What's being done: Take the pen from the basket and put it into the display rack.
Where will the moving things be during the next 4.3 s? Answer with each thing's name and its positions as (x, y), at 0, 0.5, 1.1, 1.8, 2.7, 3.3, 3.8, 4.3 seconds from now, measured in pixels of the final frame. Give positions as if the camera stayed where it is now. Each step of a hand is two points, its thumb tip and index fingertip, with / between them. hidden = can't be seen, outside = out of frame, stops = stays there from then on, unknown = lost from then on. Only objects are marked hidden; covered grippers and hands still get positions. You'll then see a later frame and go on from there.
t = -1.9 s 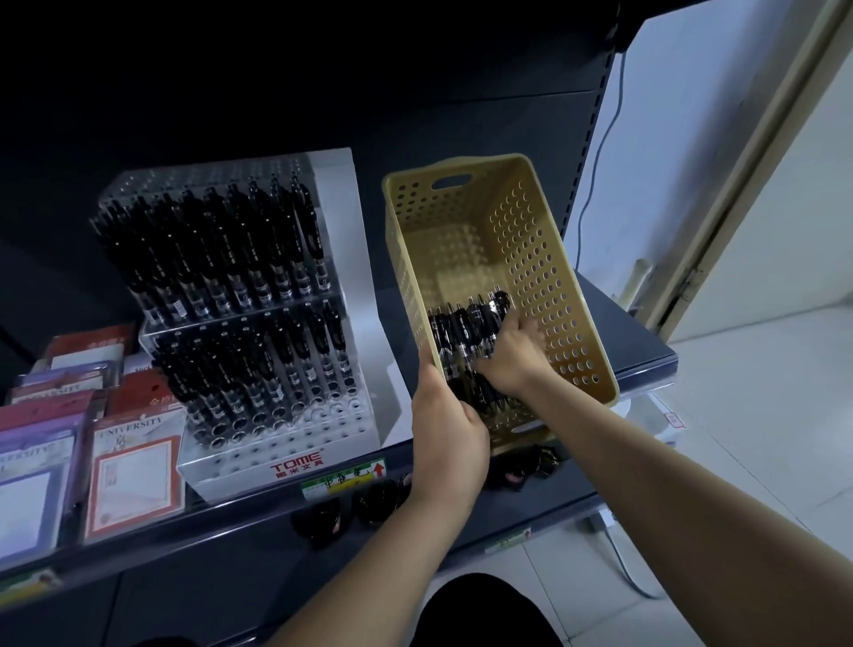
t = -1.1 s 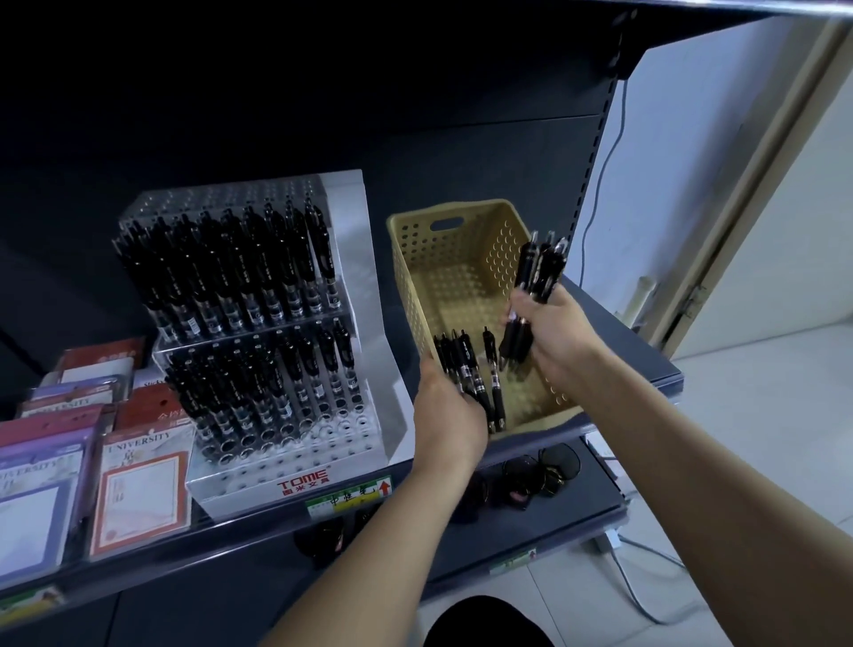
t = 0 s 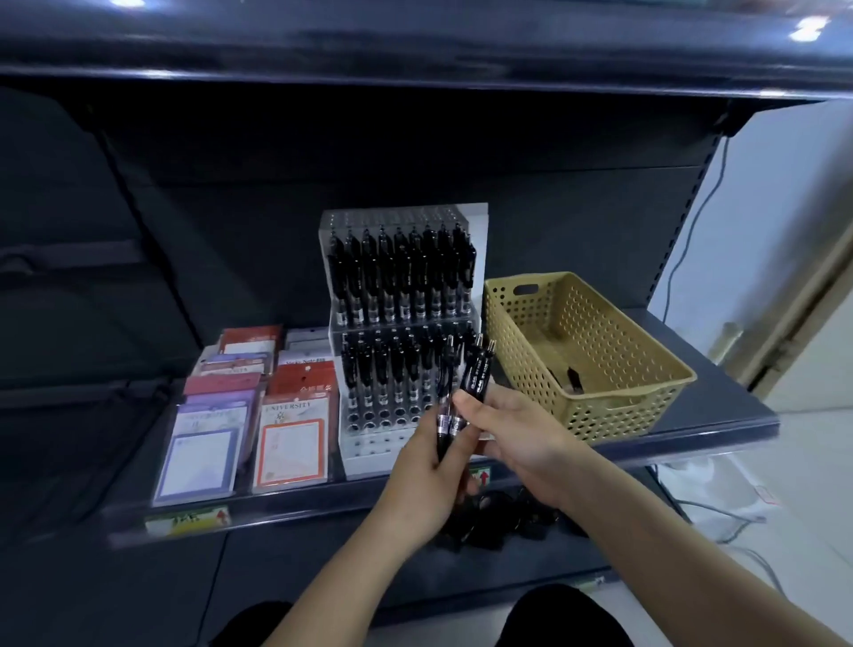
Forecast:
small bunch of black pens: (460, 398) (373, 424) (313, 407) (319, 407) (360, 415) (344, 415) (351, 431) (329, 422)
black retractable pen: hidden (410, 407) (444, 337) (438, 372) hidden hidden hidden hidden
black retractable pen: hidden hidden hidden hidden (418, 420) (412, 447) (423, 417) (450, 343)
left hand: (476, 420)/(471, 400) (401, 450)/(391, 448) (333, 425)/(335, 448) (341, 424)/(346, 428) (384, 434)/(392, 440) (382, 443)/(374, 443) (400, 465)/(380, 461) (361, 432)/(352, 460)
right hand: (447, 393)/(438, 411) (398, 421)/(404, 425) (450, 327)/(446, 341) (431, 369)/(430, 381) (405, 407)/(405, 415) (411, 459)/(413, 429) (435, 402)/(442, 408) (456, 330)/(461, 331)

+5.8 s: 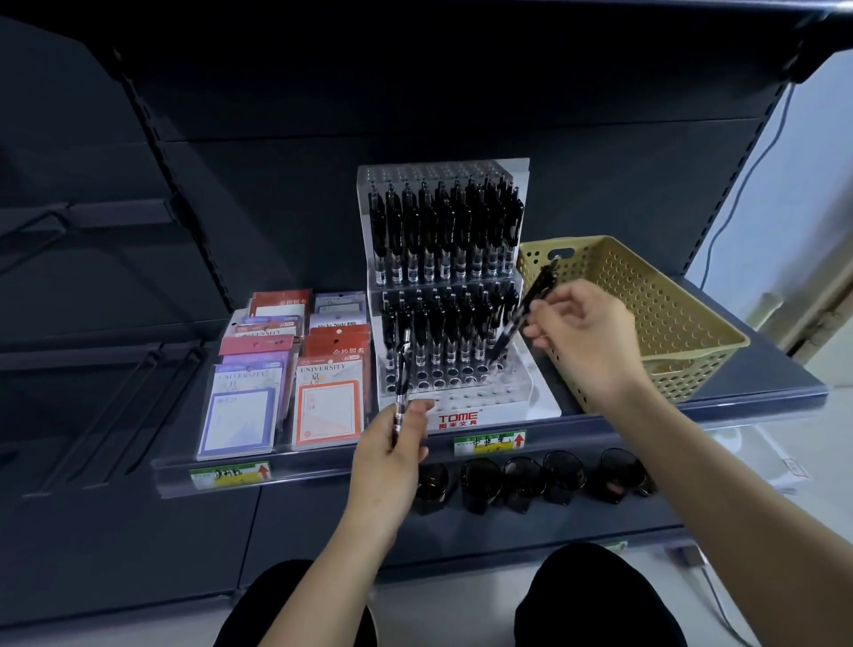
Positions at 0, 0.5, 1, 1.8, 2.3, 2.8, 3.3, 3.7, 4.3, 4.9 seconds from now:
yellow perforated plastic basket: (637, 317) (637, 317) (637, 317) (637, 317) (637, 317) (637, 317) (637, 317) (661, 299) (646, 304) (654, 307)
small bunch of black pens: (401, 394) (390, 390) (399, 384) (469, 399) (531, 303) (514, 332) hidden hidden hidden hidden
bunch of black pens: hidden hidden hidden hidden hidden hidden hidden (648, 344) (648, 344) (625, 334)
black retractable pen: (522, 313) (503, 310) (502, 335) hidden hidden hidden hidden hidden hidden hidden
left hand: (417, 400)/(436, 400) (403, 396)/(425, 409) (408, 392)/(438, 406) (460, 423)/(476, 418) (448, 422)/(455, 408) (446, 422)/(456, 413) (526, 416)/(536, 409) (632, 366)/(584, 344) (595, 395)/(580, 358) (594, 395)/(580, 347)
right hand: (535, 305)/(535, 305) (515, 291)/(516, 295) (507, 324)/(509, 335) (472, 382)/(479, 391) (545, 282)/(548, 284) (522, 316)/(524, 324) (658, 343)/(654, 353) (673, 415)/(673, 426) (640, 366)/(653, 350) (574, 364)/(571, 357)

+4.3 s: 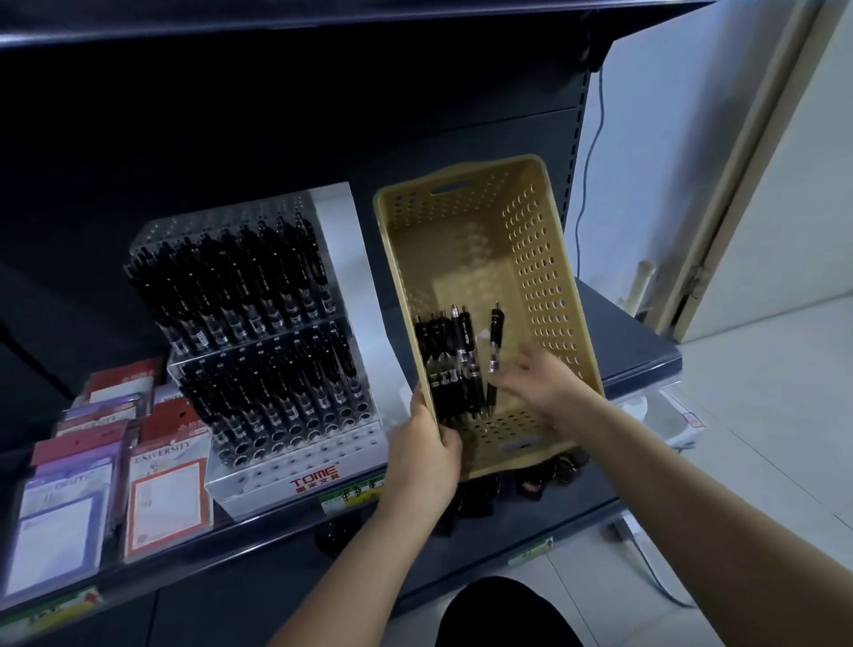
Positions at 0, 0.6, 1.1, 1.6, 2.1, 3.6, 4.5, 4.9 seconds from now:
yellow perforated plastic basket: (485, 313) (497, 313) (497, 314) (461, 332) (489, 325) stops
bunch of black pens: (450, 363) (438, 362) (439, 367) (504, 296) (415, 358) outside outside outside
black retractable pen: hidden hidden hidden hidden hidden (174, 538) (205, 428) (202, 438)
left hand: (445, 422)/(430, 383) (446, 422)/(429, 372) (444, 426)/(433, 377) (427, 356)/(423, 356) (435, 343)/(428, 331) (144, 503)/(206, 517) (129, 510)/(161, 521) (119, 509)/(163, 517)
right hand: (490, 378)/(509, 356) (431, 389)/(432, 380) (438, 397)/(427, 390) (498, 306)/(501, 300) (419, 362)/(408, 361) (172, 541)/(170, 539) (205, 430)/(224, 441) (198, 440)/(217, 443)

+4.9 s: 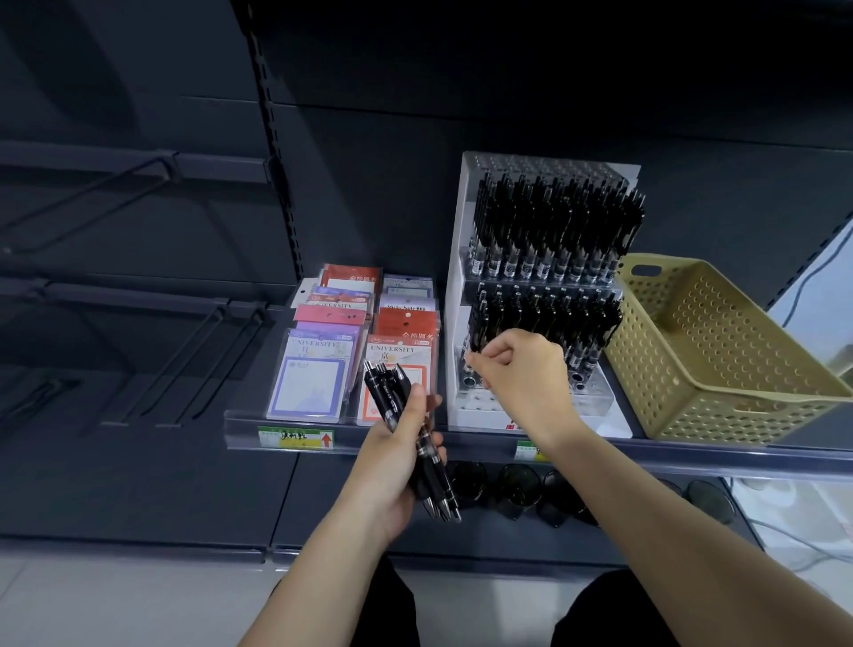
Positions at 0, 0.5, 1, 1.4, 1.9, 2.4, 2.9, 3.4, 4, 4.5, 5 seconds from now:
bunch of black pens: (413, 440) (409, 430) (386, 424) (421, 445) (420, 429) (399, 431) (406, 429) (437, 433) (442, 438) (418, 431) (409, 426)
black retractable pen: hidden (432, 433) (437, 402) (506, 377) (504, 357) (512, 329) (491, 351) hidden hidden hidden hidden
black retractable pen: hidden hidden hidden hidden hidden hidden hidden (465, 425) (496, 388) (529, 320) (509, 350)
left hand: (423, 380)/(447, 400) (416, 374)/(434, 400) (411, 374)/(411, 394) (466, 422)/(459, 411) (465, 411)/(459, 406) (429, 385)/(429, 401) (429, 386)/(438, 398) (472, 405)/(485, 408) (484, 419)/(484, 417) (446, 390)/(452, 394) (441, 392)/(446, 394)
right hand: (471, 350)/(480, 359) (436, 460)/(449, 451) (478, 428)/(478, 419) (517, 370)/(521, 370) (522, 346)/(520, 350) (519, 310)/(520, 319) (500, 338)/(503, 350) (451, 386)/(461, 404) (501, 369)/(505, 378) (539, 297)/(534, 307) (516, 334)/(516, 356)

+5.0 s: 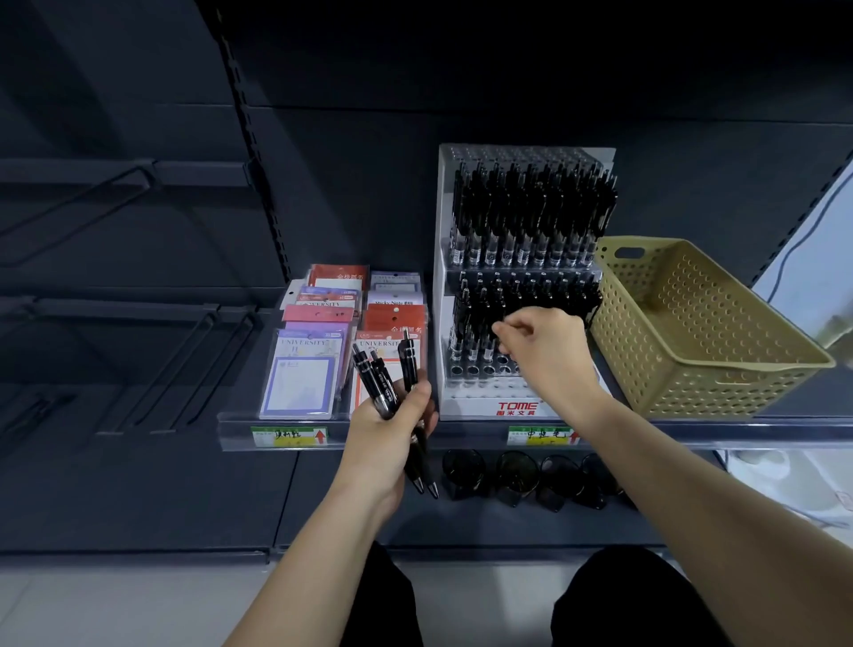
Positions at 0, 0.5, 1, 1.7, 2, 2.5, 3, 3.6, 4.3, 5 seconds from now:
bunch of black pens: (397, 416) (418, 421) (436, 426) (408, 410) (413, 412) (448, 422) (431, 411) (416, 409) (441, 404) (488, 401)
black retractable pen: hidden (451, 411) (491, 413) (524, 326) (510, 336) hidden hidden hidden hidden hidden
black retractable pen: hidden hidden hidden hidden hidden (463, 419) (523, 357) (539, 319) (537, 339) hidden
left hand: (427, 381)/(433, 383) (451, 390)/(461, 391) (471, 406)/(486, 407) (421, 363)/(450, 365) (432, 377)/(447, 363) (481, 398)/(502, 406) (467, 390)/(469, 370) (403, 367)/(425, 388) (439, 379)/(446, 383) (495, 420)/(479, 404)
right hand: (500, 320)/(501, 342) (474, 359)/(464, 358) (493, 385)/(497, 391) (522, 299)/(524, 305) (518, 320)/(519, 331) (457, 379)/(459, 383) (538, 341)/(532, 346) (552, 289)/(548, 296) (540, 326)/(543, 326) (486, 410)/(498, 412)

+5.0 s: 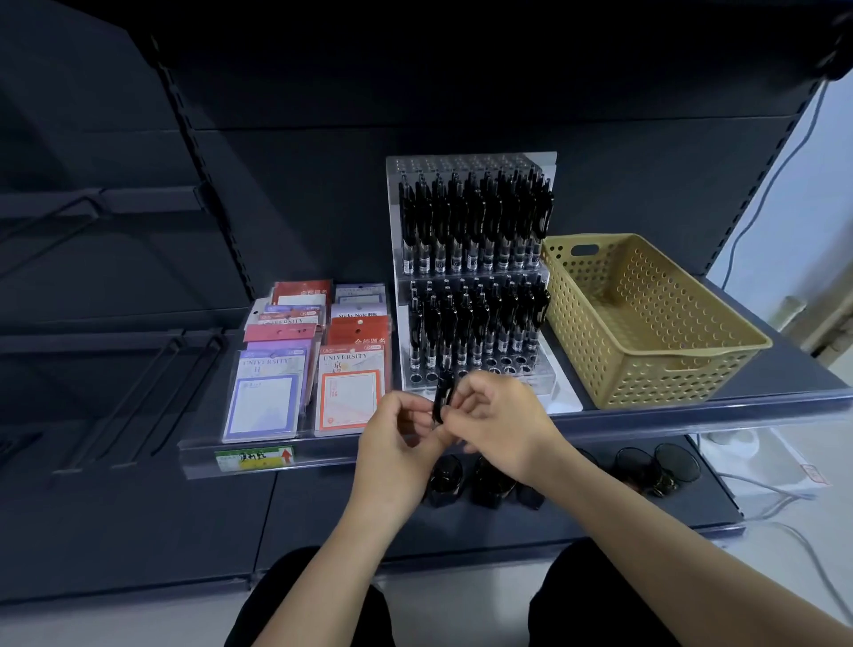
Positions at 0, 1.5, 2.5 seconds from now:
bunch of black pens: (443, 407) (540, 337) hidden
left hand: (452, 426)/(434, 411) (457, 413)/(452, 409) (488, 383)/(495, 374)
right hand: (441, 416)/(450, 418) (540, 331)/(538, 325) (631, 351)/(636, 319)

